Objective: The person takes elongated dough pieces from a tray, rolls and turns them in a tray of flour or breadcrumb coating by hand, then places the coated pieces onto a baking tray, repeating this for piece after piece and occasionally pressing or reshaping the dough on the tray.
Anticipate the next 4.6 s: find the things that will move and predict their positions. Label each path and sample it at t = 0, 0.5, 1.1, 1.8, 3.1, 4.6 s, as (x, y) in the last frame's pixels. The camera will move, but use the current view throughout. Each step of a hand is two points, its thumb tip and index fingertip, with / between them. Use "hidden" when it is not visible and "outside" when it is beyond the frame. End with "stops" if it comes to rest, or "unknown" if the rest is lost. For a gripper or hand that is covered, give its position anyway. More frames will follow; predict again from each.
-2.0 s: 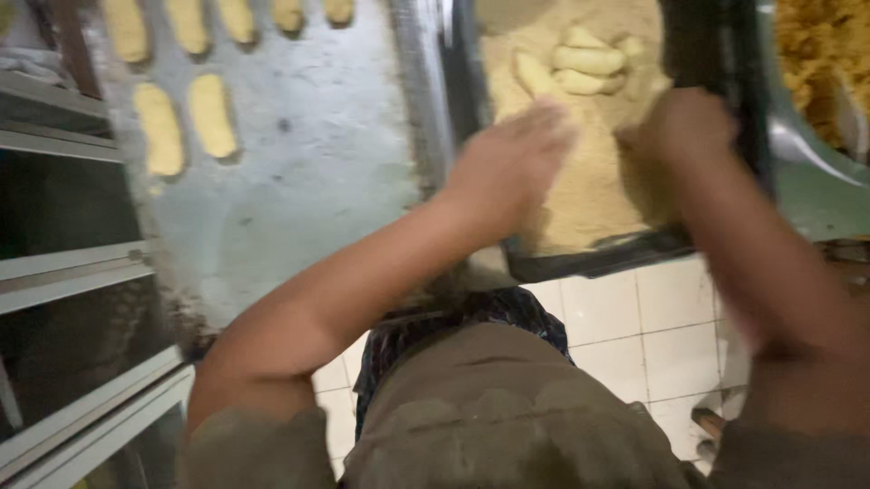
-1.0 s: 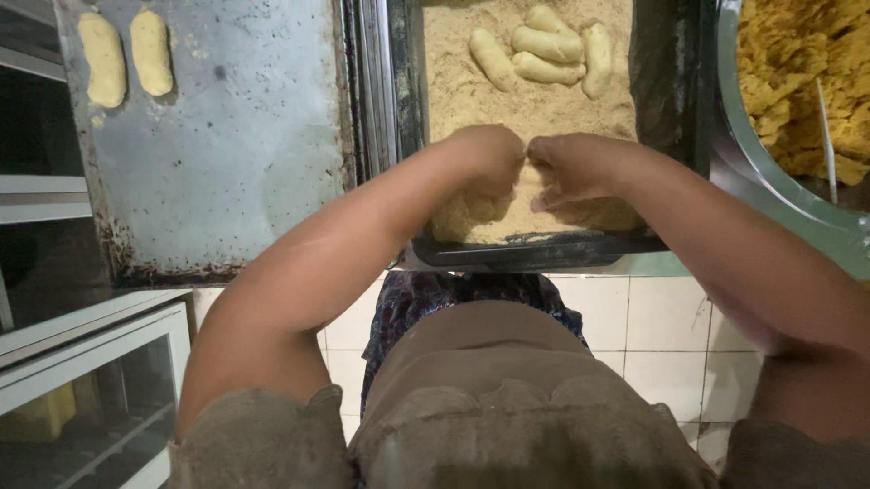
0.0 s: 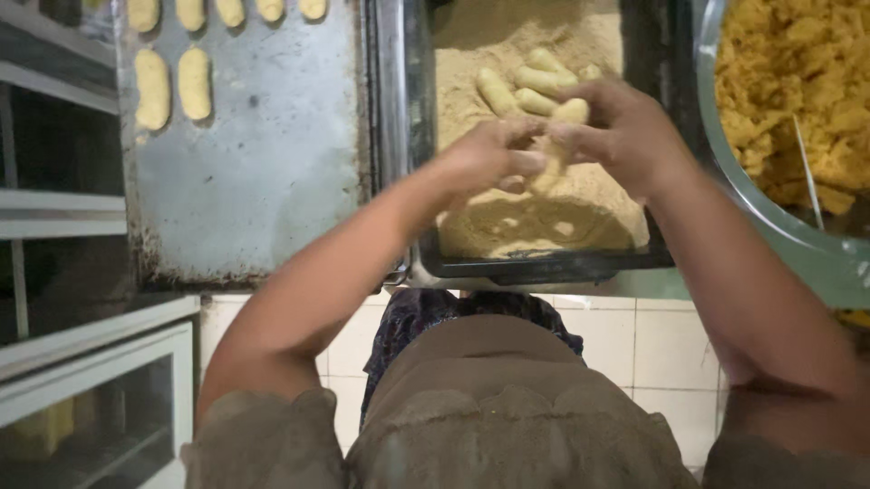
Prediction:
elongated dough piece: (560, 141) (528, 75) (268, 72) (263, 85) (240, 80) (240, 80)
elongated dough piece: hidden hidden (509, 155) (509, 155) hidden (547, 137)
left hand: (545, 163)/(554, 131) (489, 174)/(490, 132) (312, 149)/(304, 107) (348, 157)/(332, 113) (533, 197)/(529, 188) (530, 148)/(540, 128)
right hand: (557, 133)/(557, 100) (546, 69)/(549, 26) (312, 71)/(307, 39) (310, 97)/(292, 65) (548, 202)/(555, 183) (573, 148)/(555, 114)

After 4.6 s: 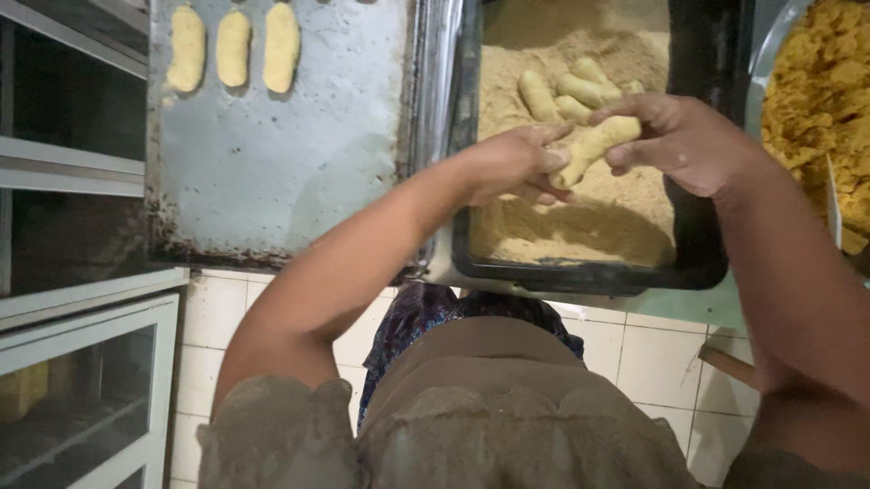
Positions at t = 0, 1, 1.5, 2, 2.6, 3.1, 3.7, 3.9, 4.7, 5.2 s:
elongated dough piece: (593, 147) (337, 44) (340, 58) (322, 52) stops
elongated dough piece: (538, 96) hidden hidden (550, 101) (560, 151) (569, 196) (584, 158) (619, 152) (400, 56) (394, 55)
left hand: (566, 155)/(575, 136) (383, 139)/(370, 84) (388, 141)/(380, 109) (464, 140)/(471, 85) (519, 215)/(523, 205) (547, 225)/(549, 198) (567, 147)/(590, 176) (587, 148)/(597, 142) (415, 154)/(406, 91) (434, 146)/(429, 120)
right hand: (610, 160)/(594, 124) (373, 50)/(370, 24) (373, 89)/(367, 50) (547, 120)/(567, 103) (545, 223)/(540, 192) (570, 200)/(563, 192) (608, 144)/(603, 106) (619, 159)/(614, 128) (406, 42)/(406, 19) (408, 73)/(402, 26)

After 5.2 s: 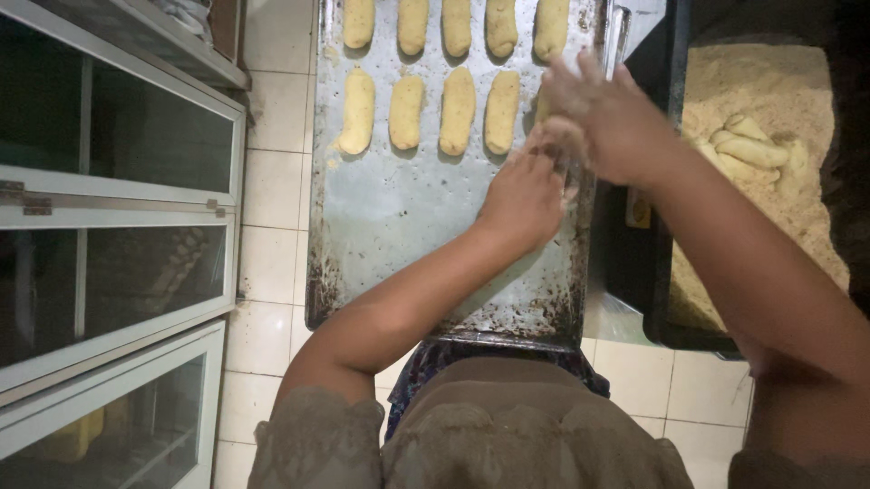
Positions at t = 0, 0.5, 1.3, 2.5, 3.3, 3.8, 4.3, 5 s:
elongated dough piece: (546, 106) (533, 120) (544, 127) stops
elongated dough piece: hidden hidden hidden (704, 235) (760, 219) (372, 202) (364, 192) (360, 223)
left hand: (568, 193)/(555, 164) (556, 205)/(547, 189) (664, 181)/(682, 153) (658, 254)/(655, 231) (722, 233)/(730, 183) (376, 219)/(364, 182) (386, 231)/(387, 210) (366, 240)/(357, 226)
right hand: (553, 122)/(547, 75) (524, 153)/(527, 99) (611, 214)/(607, 192) (695, 234)/(679, 212) (768, 206)/(764, 171) (398, 179)/(379, 150) (395, 193)/(376, 159) (372, 223)/(346, 190)

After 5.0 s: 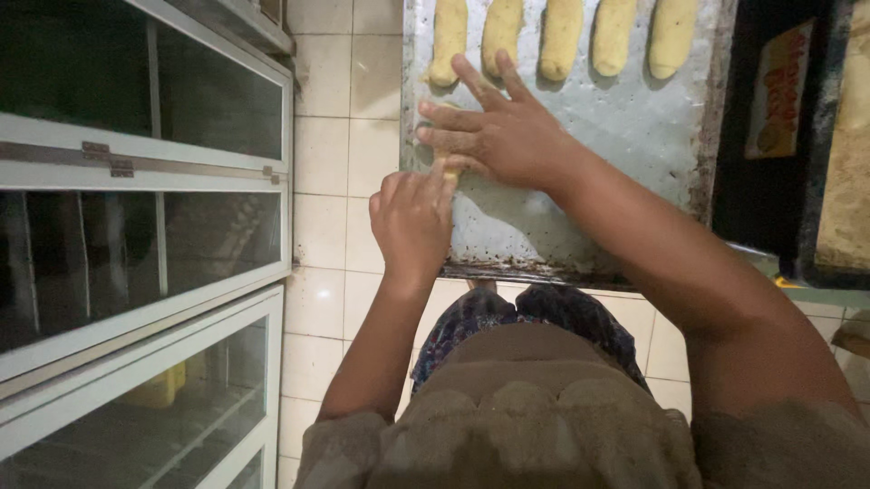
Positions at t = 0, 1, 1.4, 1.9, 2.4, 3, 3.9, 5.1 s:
elongated dough piece: (447, 163) (446, 137) stops
elongated dough piece: hidden hidden (852, 71) (817, 211) (834, 209) outside (457, 212) (452, 220)
left hand: (449, 183)/(440, 168) (803, 131)/(807, 113) (823, 107)/(805, 90) (763, 203)/(751, 194) (782, 219)/(783, 188) outside (470, 236)/(450, 195) (453, 241)/(457, 212)
right hand: (454, 166)/(426, 132) (831, 140)/(836, 98) (801, 110)/(829, 51) (833, 206)/(800, 186) (828, 190)/(783, 194) outside (463, 197)/(465, 166) (464, 210)/(461, 179)

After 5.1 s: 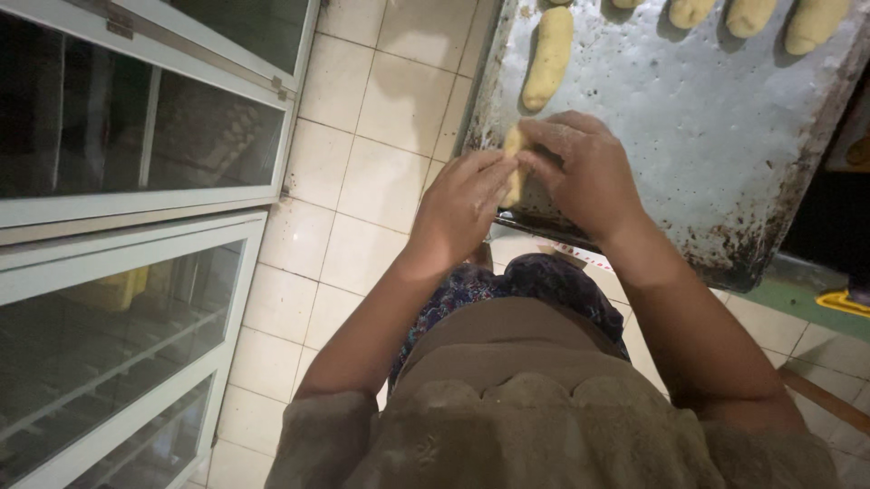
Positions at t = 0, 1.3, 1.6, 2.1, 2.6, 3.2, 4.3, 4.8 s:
elongated dough piece: hidden hidden hidden outside outside outside (588, 60) (573, 51)
left hand: (499, 191)/(512, 160) (696, 216)/(736, 179) outside (798, 199)/(812, 185) outside outside (578, 151)/(575, 109) (559, 141)/(553, 111)
right hand: (521, 159)/(527, 124) outside outside outside outside outside (597, 86)/(593, 45) (558, 110)/(551, 61)

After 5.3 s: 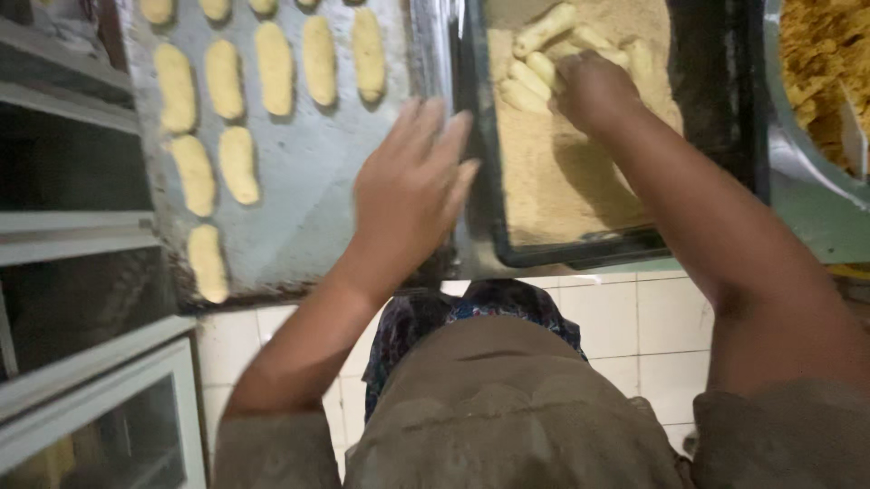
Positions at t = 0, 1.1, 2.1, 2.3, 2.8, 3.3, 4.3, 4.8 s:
elongated dough piece: hidden (593, 183) (603, 118) (626, 120) (390, 122) (285, 224) (265, 235) (261, 249)
elongated dough piece: hidden hidden hidden hidden hidden hidden (629, 156) (581, 176)
left hand: (463, 172)/(455, 122) (562, 176)/(571, 167) (590, 138)/(590, 101) (596, 151)/(613, 88) (370, 197)/(348, 153) (314, 268)/(302, 243) (308, 276)/(277, 250) (559, 192)/(568, 166)
right hand: (556, 98)/(558, 72) (605, 202)/(596, 175) (629, 119)/(623, 85) (635, 136)/(629, 103) (410, 118)/(405, 81) (309, 218)/(291, 191) (457, 100)/(458, 63) (580, 192)/(576, 185)

